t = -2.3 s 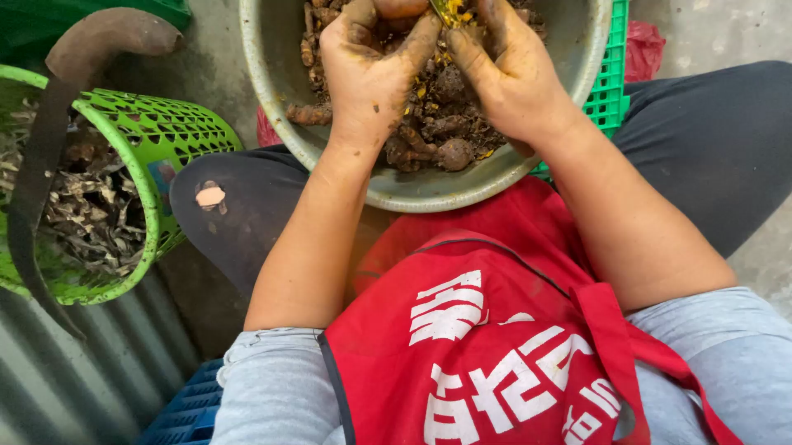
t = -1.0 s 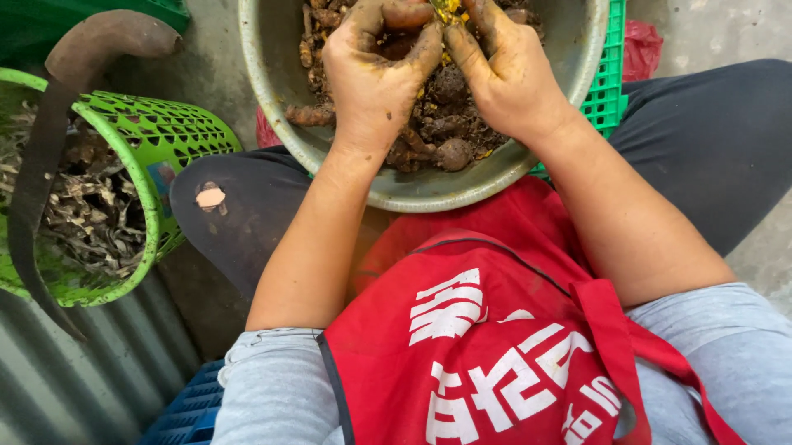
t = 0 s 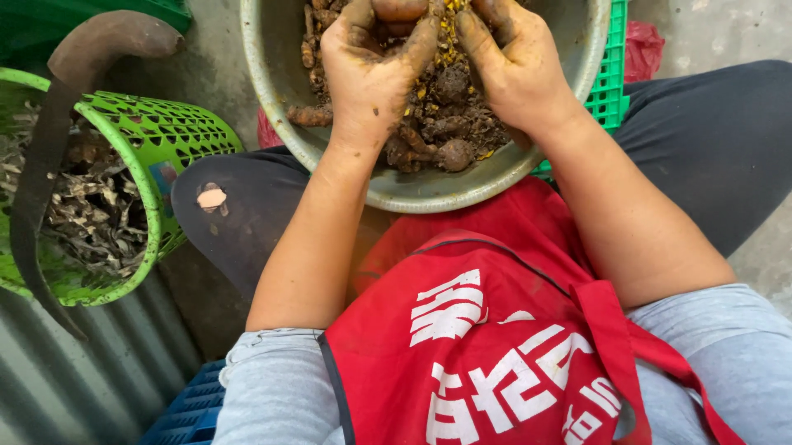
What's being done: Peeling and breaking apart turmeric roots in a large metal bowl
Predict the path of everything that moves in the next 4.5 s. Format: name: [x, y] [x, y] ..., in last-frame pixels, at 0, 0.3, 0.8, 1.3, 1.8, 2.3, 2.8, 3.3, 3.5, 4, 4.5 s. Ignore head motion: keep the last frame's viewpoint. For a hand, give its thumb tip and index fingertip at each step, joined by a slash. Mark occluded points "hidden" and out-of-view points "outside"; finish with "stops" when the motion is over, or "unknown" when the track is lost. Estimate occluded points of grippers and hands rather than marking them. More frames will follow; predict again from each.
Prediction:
small wooden-handled knife: [460, 7] [457, 8] [516, 134] [513, 129] [451, 15] [514, 84] [453, 23] [428, 44] [430, 47] [427, 39] [431, 31]
turmeric root: [406, 9] [404, 8] [407, 7] [410, 8] [412, 11] [437, 5] [406, 14] [410, 14] [412, 16] [413, 25] [420, 35]
left hand: [436, 16]/[426, 18] [437, 15]/[422, 16] [431, 23]/[421, 17] [430, 19]/[419, 21] [426, 26]/[417, 25] outside/[405, 3] outside outside outside [406, 7]/outside [406, 18]/[415, 7]
right hand: [462, 17]/[456, 22] [463, 17]/[451, 13] [466, 15]/[454, 19] [467, 26]/[454, 21] [455, 29]/[441, 24] outside/[502, 40] [458, 36]/[432, 11] [444, 61]/[427, 9] [446, 68]/[434, 11] [442, 61]/[428, 18] [445, 55]/[451, 23]

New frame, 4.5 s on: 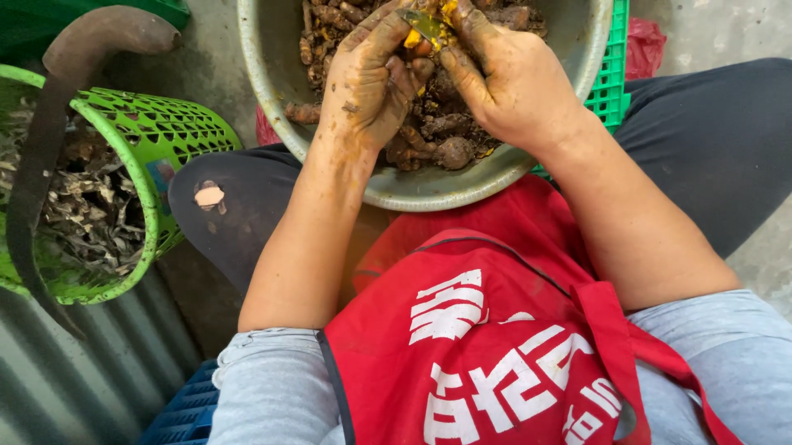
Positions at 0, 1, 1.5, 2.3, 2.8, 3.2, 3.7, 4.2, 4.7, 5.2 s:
small wooden-handled knife: [431, 30] [442, 21] [444, 22] [446, 16] [434, 24] [439, 21] [430, 38] [429, 37] [436, 35] [436, 32]
turmeric root: [420, 33] [429, 32] [428, 30] [427, 29] [422, 32] [426, 28] [429, 16] stops
left hand: [406, 16]/[415, 5] [417, 21]/[423, 9] [416, 19]/[420, 9] [418, 22]/[427, 1] [417, 18]/[429, 10] [413, 8]/outside [416, 18]/[424, 4] [421, 26]/[427, 10] [418, 33]/[428, 6] [420, 27]/[431, 6]
right hand: [445, 54]/[451, 21] [451, 42]/[453, 39] [453, 35]/[460, 41] [455, 33]/[468, 49] [448, 46]/[442, 31] [453, 41]/[444, 8] [441, 57]/[433, 22] [444, 57]/[444, 33] [450, 58]/[461, 50] [450, 52]/[445, 37]

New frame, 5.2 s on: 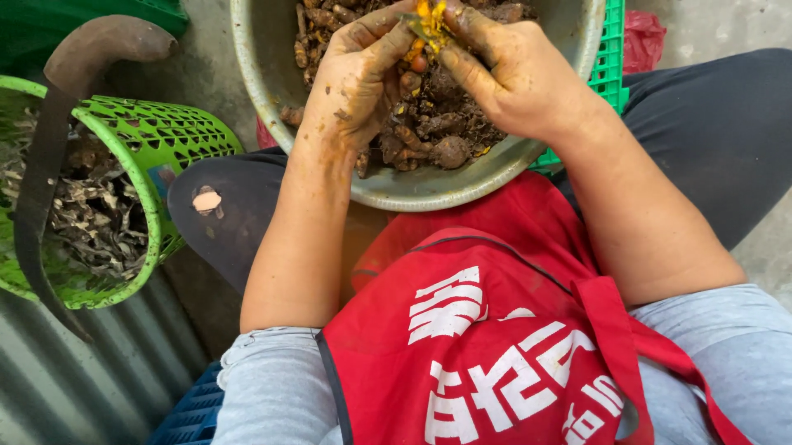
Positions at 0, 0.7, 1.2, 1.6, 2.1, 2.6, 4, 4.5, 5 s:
small wooden-handled knife: [428, 33] [427, 30] [424, 34] [421, 37] [422, 31] [436, 19] [419, 30] [428, 27] [425, 33]
turmeric root: [422, 21] [418, 26] [422, 20] [420, 16] [417, 16] [429, 37] [418, 20] [420, 21] [416, 12]
left hand: [413, 28]/[423, 7] [414, 27]/[417, 6] [422, 30]/[430, 33] [415, 24]/[425, 20] [416, 26]/[418, 8] [421, 36]/[428, 20] [413, 22]/[415, 12] [418, 23]/[428, 12] [411, 26]/[421, 10]
right hand: [442, 53]/[438, 37] [441, 52]/[430, 13] [436, 53]/[422, 9] [435, 59]/[435, 8] [437, 54]/[430, 15] [446, 38]/[448, 33] [434, 52]/[426, 8] stops

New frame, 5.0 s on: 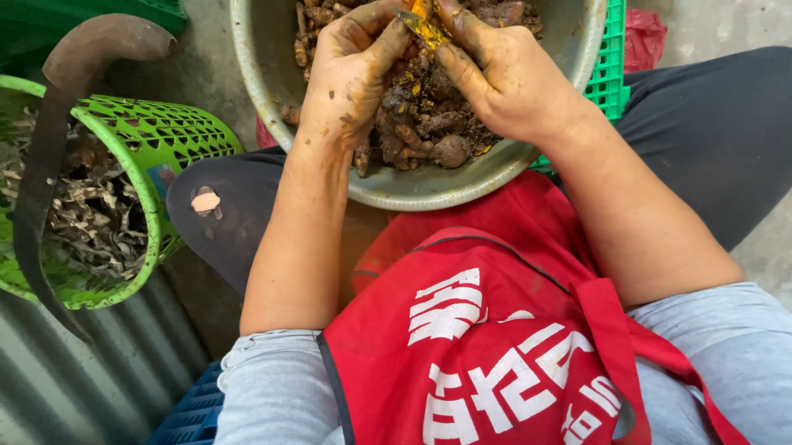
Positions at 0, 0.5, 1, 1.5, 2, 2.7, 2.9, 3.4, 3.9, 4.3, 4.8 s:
small wooden-handled knife: [426, 32] [428, 39] [433, 24] [434, 20] [438, 25] [440, 16] [441, 14] [498, 90] [432, 20] [441, 13] [426, 27]
turmeric root: [417, 11] [420, 14] [422, 24] [418, 21] [427, 7] [424, 16] [424, 16] [428, 10] [436, 9] [431, 18] [430, 10]
left hand: [412, 25]/[422, 9] [407, 31]/[414, 9] [410, 31]/[416, 10] [412, 28]/[422, 7] [415, 19]/[418, 7] [420, 23]/[417, 6] [416, 24]/[418, 8] [424, 19]/[430, 8] [427, 27]/[433, 16] stops
right hand: [441, 51]/[431, 9] [444, 60]/[434, 6] [447, 42]/[437, 16] [444, 39]/[427, 15] [449, 46]/[432, 9] [448, 36]/[428, 1] [451, 31]/[431, 16] [467, 8]/[474, 51] [441, 40]/[432, 10] [446, 28]/[452, 45] [434, 46]/[437, 24]

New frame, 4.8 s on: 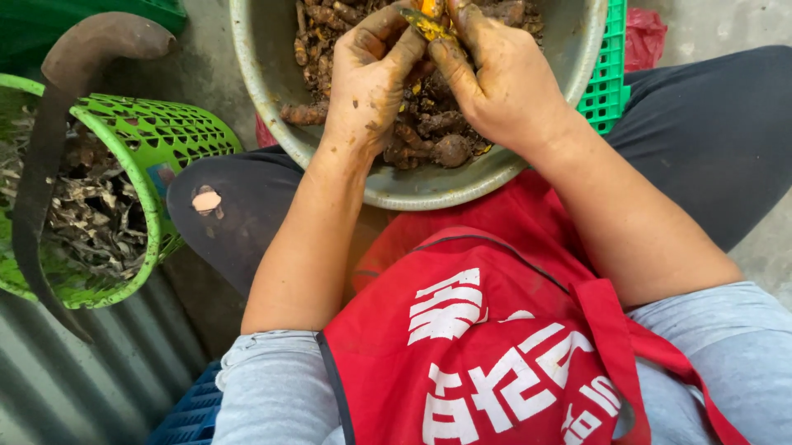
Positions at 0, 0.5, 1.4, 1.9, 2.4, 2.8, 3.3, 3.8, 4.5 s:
small wooden-handled knife: [427, 26] [440, 14] [496, 93] [444, 11] [442, 9] [495, 90] [456, 9] [507, 92] [506, 90]
left hand: [429, 29]/[435, 17] [428, 28]/[432, 3] [435, 25]/[433, 7] [426, 24]/[427, 6] [424, 24]/[428, 5] [428, 22]/[439, 7] [435, 21]/[431, 11] [438, 24]/[435, 7] [419, 15]/outside
right hand: [435, 44]/[437, 23] [444, 28]/[440, 28] outside/[478, 38] [449, 28]/[438, 16] [450, 24]/[434, 14] outside/[483, 49] [461, 24]/[443, 26] [472, 7]/[489, 50] outside/[490, 55]

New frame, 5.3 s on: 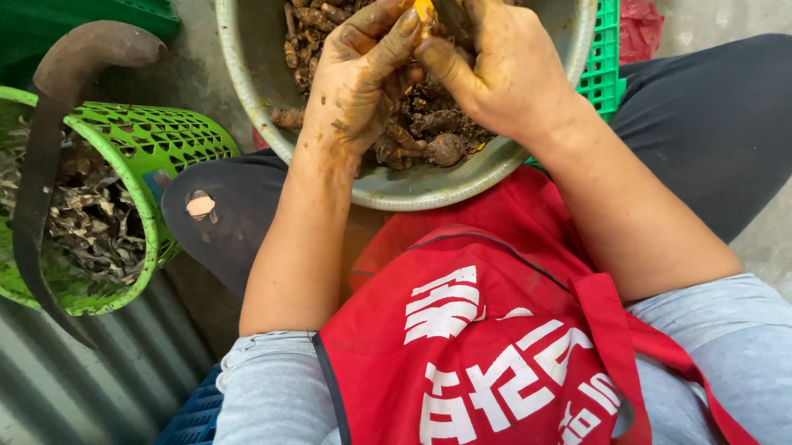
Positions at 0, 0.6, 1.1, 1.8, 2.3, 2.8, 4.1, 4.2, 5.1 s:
small wooden-handled knife: [453, 20] [448, 26] [440, 33] [452, 27] [454, 25] [449, 25] [453, 31] [455, 28] [434, 65]
turmeric root: [424, 14] [429, 36] [428, 38] [432, 33] [429, 34] [432, 37] [425, 29] [422, 33] [416, 33]
left hand: [415, 26]/[423, 5] [418, 32]/[433, 13] [415, 35]/[427, 14] [421, 35]/[426, 11] [414, 27]/[430, 12] [421, 29]/[430, 21] [400, 16]/[402, 1] [401, 10]/[407, 1] [403, 14]/[400, 18]
right hand: [424, 39]/[447, 26] [410, 67]/[439, 22] [409, 67]/[438, 29] [409, 59]/[439, 28] [409, 72]/[434, 20] [404, 75]/[437, 20] [404, 74]/[421, 33] [407, 72]/[431, 29] [400, 78]/[440, 72]

